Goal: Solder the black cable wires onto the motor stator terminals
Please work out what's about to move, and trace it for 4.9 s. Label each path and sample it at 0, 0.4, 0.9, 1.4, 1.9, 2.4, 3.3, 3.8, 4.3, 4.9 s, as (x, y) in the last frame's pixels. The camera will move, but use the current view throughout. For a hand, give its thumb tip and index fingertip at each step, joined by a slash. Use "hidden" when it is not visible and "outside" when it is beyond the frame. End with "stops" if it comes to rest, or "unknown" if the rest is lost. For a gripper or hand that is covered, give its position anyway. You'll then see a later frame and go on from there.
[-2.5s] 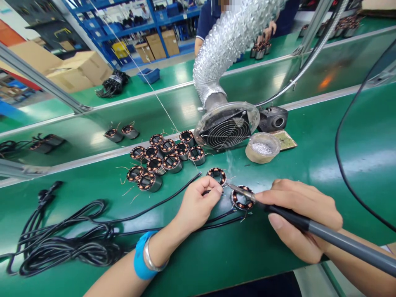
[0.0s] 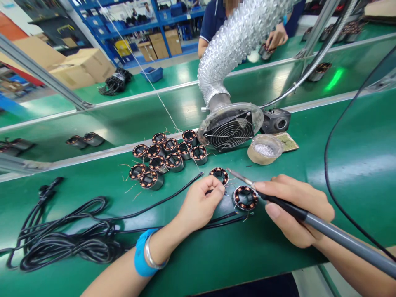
grey-handled soldering iron: (308, 218) (261, 202) (255, 202) (261, 210) (261, 204) (282, 206) (318, 210) (330, 229) (331, 227) (277, 214)
black power cable: (77, 245) (73, 248) (72, 247) (70, 249) (72, 249) (77, 247) (87, 242) (90, 241) (91, 242) (84, 245)
left hand: (225, 187)/(220, 195) (226, 186)/(221, 196) (227, 190)/(222, 201) (233, 192)/(222, 201) (231, 192)/(221, 201) (227, 191)/(222, 203) (227, 193)/(223, 206) (229, 193)/(222, 206) stops
right hand: (269, 200)/(255, 189) (239, 184)/(228, 184) (236, 190)/(226, 192) (238, 195)/(226, 195) (239, 197)/(232, 192) (256, 191)/(245, 182) (279, 203)/(271, 199) (288, 217)/(272, 208) (288, 214)/(275, 203) (250, 196)/(241, 194)

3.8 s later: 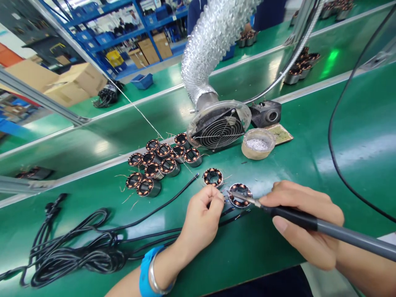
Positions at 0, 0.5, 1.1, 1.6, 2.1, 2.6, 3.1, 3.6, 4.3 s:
grey-handled soldering iron: (318, 224) (319, 222) (269, 212) (269, 217) (272, 213) (265, 207) (325, 221) (321, 223) (328, 231)
black power cable: (84, 257) (85, 257) (79, 261) (77, 261) (74, 263) (75, 261) (77, 260) (82, 259) (83, 259)
left hand: (223, 194)/(217, 207) (222, 194)/(217, 208) (224, 193)/(219, 210) (227, 198)/(223, 211) stops
right hand: (278, 215)/(260, 207) (278, 211)/(262, 202) (242, 195)/(231, 195) (243, 202)/(232, 204) (244, 201)/(239, 200) (239, 196)/(231, 190) (278, 209)/(260, 199) (280, 216)/(263, 210) (280, 209)/(267, 200)

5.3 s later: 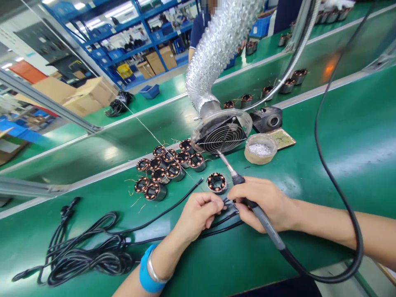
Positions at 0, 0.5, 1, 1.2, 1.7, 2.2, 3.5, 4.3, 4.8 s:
grey-handled soldering iron: (256, 210) (261, 208) (257, 207) (260, 209) (280, 203) (256, 202) (257, 197) (271, 198) (248, 208)
copper-wound motor stator: (241, 203) (241, 206) (240, 208) (242, 210) (267, 244) stops
copper-wound motor stator: (217, 183) (217, 183) (217, 183) (217, 183) (226, 193) (237, 200) (242, 199) (243, 194) (241, 195)
black power cable: (109, 229) (109, 229) (109, 229) (109, 229) (109, 229) (109, 229) (109, 229) (97, 238) (91, 240)
thin silver solder wire: (150, 132) (164, 127) (164, 127) (164, 127) (164, 127) (162, 130) (135, 123) (157, 106) (146, 107)
left hand: (226, 202)/(223, 210) (230, 201)/(231, 205) (230, 213)/(236, 212) (231, 229)/(243, 218) (225, 186)/(227, 180) (224, 206)/(217, 211) (235, 213)/(230, 219) (232, 202)/(228, 209) (216, 192)/(221, 200)
right hand: (241, 201)/(231, 202) (240, 200)/(233, 199) (238, 200)/(232, 200) (241, 197)/(234, 197) (255, 200)/(244, 188) (240, 210)/(233, 192) (241, 207)/(237, 187) (242, 196)/(242, 185) (225, 196)/(222, 198)

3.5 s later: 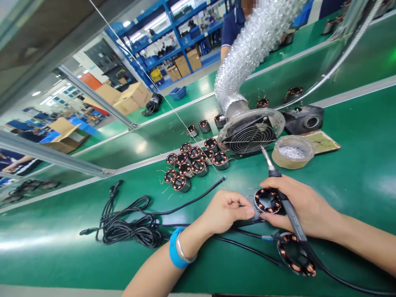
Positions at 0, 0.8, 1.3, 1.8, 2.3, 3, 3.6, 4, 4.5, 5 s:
grey-handled soldering iron: (286, 202) (305, 204) (277, 210) (274, 208) (285, 205) (351, 199) (335, 196) (330, 202) (336, 214) (330, 210)
copper-wound motor stator: (268, 201) (271, 196) (269, 196) (266, 196) (263, 196) (268, 193) stops
black power cable: (144, 211) (142, 212) (139, 212) (140, 209) (144, 207) (149, 205) (152, 203) stops
thin silver solder wire: (181, 120) (198, 106) (189, 107) (181, 116) (186, 118) (188, 121) (190, 123) (191, 126) stops
left hand: (260, 214)/(253, 220) (258, 203)/(252, 209) (243, 189)/(245, 199) (246, 192)/(248, 202) (250, 191)/(243, 200) (249, 185)/(244, 192) stops
right hand: (266, 209)/(262, 189) (269, 198)/(271, 186) (251, 195)/(249, 196) (249, 196)/(242, 190) (257, 190)/(248, 186) (300, 189)/(286, 182) (290, 188)/(280, 187) (285, 193)/(275, 189) (291, 200)/(277, 193) (286, 191)/(275, 172)

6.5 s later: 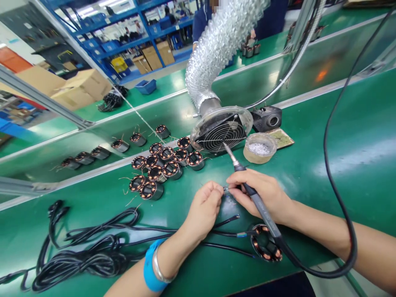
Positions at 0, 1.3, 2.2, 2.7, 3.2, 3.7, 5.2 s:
grey-handled soldering iron: (256, 197) (296, 208) (308, 213) (269, 200) (263, 215) (261, 199) (263, 197)
black power cable: (106, 226) (111, 223) (113, 222) (111, 222) (113, 221) (115, 223) (101, 229)
thin silver solder wire: (147, 123) (149, 127) (150, 128) (157, 126) (157, 126) (149, 128) (147, 125)
left hand: (228, 183)/(220, 196) (226, 186)/(219, 199) (224, 186)/(219, 199) (225, 192)/(224, 200) (225, 190)/(224, 197) (231, 189)/(221, 202) (230, 188)/(219, 201)
right hand: (236, 187)/(230, 186) (260, 201)/(247, 198) (269, 203)/(253, 195) (245, 185)/(233, 177) (241, 201)/(227, 199) (240, 186)/(230, 183) (240, 191)/(233, 178)

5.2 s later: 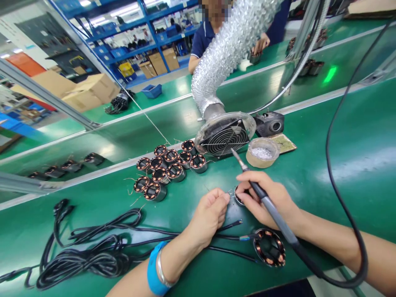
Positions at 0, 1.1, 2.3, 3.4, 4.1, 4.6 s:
grey-handled soldering iron: (266, 200) (308, 212) (312, 230) (288, 201) (258, 201) (258, 201)
black power cable: (109, 226) (115, 224) (119, 222) stops
left hand: (234, 191)/(222, 204) (235, 195)/(224, 205) (235, 194)/(222, 206) (235, 193)/(223, 206) (236, 198)/(230, 201) (229, 190)/(225, 197)
right hand: (242, 194)/(236, 181) (270, 208)/(260, 202) (273, 219)/(260, 214) (264, 183)/(254, 180) (242, 193)/(233, 191) (240, 191)/(233, 189)

